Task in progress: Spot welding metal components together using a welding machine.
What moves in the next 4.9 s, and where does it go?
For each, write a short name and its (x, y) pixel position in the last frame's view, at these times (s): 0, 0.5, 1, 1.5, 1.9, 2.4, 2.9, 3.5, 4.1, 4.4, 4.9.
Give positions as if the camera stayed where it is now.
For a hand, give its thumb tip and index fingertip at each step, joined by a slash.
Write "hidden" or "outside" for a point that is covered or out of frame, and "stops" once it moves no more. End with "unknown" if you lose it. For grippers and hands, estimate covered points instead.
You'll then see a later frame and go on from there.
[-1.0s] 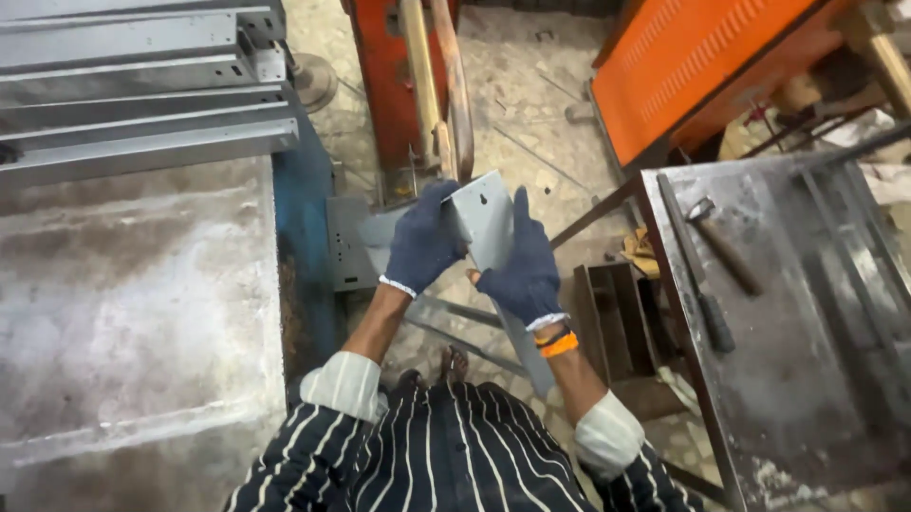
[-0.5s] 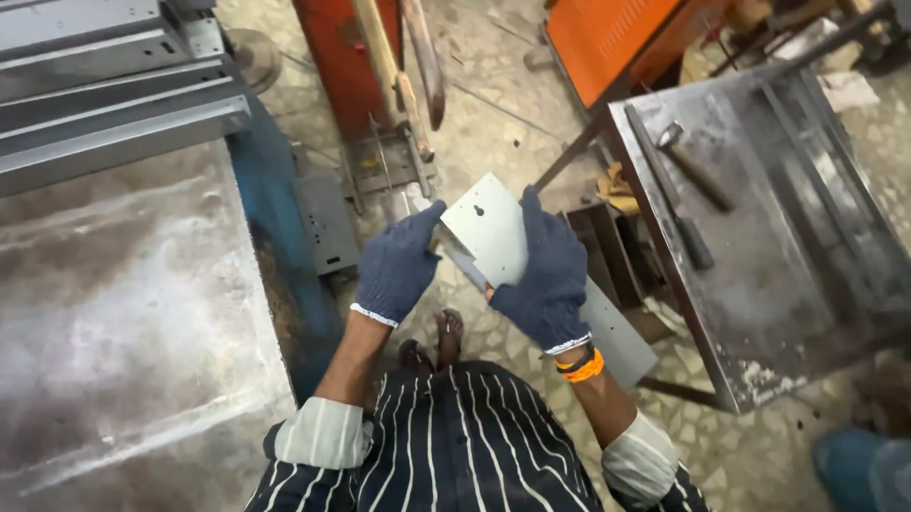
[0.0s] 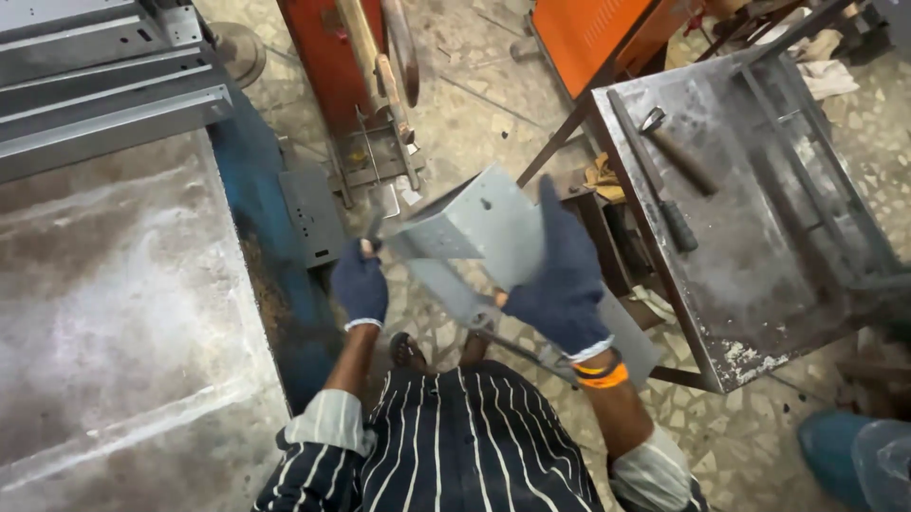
grey sheet-metal channel assembly: (491, 263) (455, 252) (390, 237) (411, 257) (410, 329) (391, 295) (353, 230) (342, 219) (343, 230) (347, 222) (353, 220)
small flat metal strip: (374, 228) (377, 193) (511, 218) (268, 180) (366, 230) (339, 209) (304, 133) (302, 110) (363, 197) (442, 171) (415, 124)
left hand: (371, 242)/(374, 248) (369, 218)/(375, 221) (497, 249)/(499, 222) (247, 195)/(257, 197) (362, 245)/(377, 267) (337, 230)/(358, 244) (298, 150)/(318, 166) (294, 126)/(316, 150) (342, 208)/(341, 196) (346, 186)/(315, 141) (347, 157)/(326, 124)
right hand: (497, 291)/(547, 181) (604, 276)/(664, 178) (479, 278)/(478, 265) (506, 285)/(515, 266) (514, 302)/(510, 284) (459, 220)/(444, 212) (400, 198)/(415, 112) (385, 181)/(393, 111) (382, 199)/(389, 180) (427, 172)/(423, 164) (432, 127)/(425, 113)

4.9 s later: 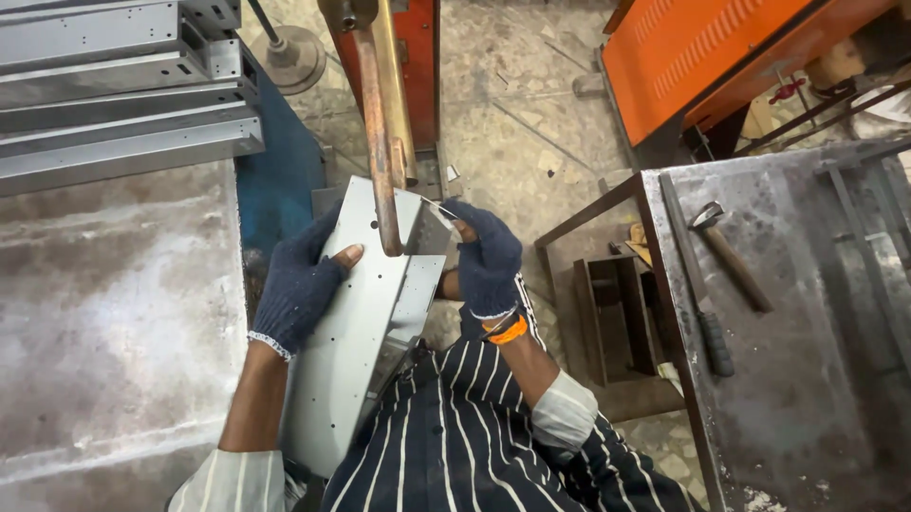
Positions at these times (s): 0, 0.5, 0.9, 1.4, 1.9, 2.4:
small flat metal strip: (443, 216) (437, 210) (427, 199) hidden hidden hidden
right hand: (461, 221)/(455, 207) (458, 223)/(441, 194) (435, 193)/(419, 184) (427, 209)/(421, 178) (390, 247)/(415, 185) (390, 257)/(422, 199)

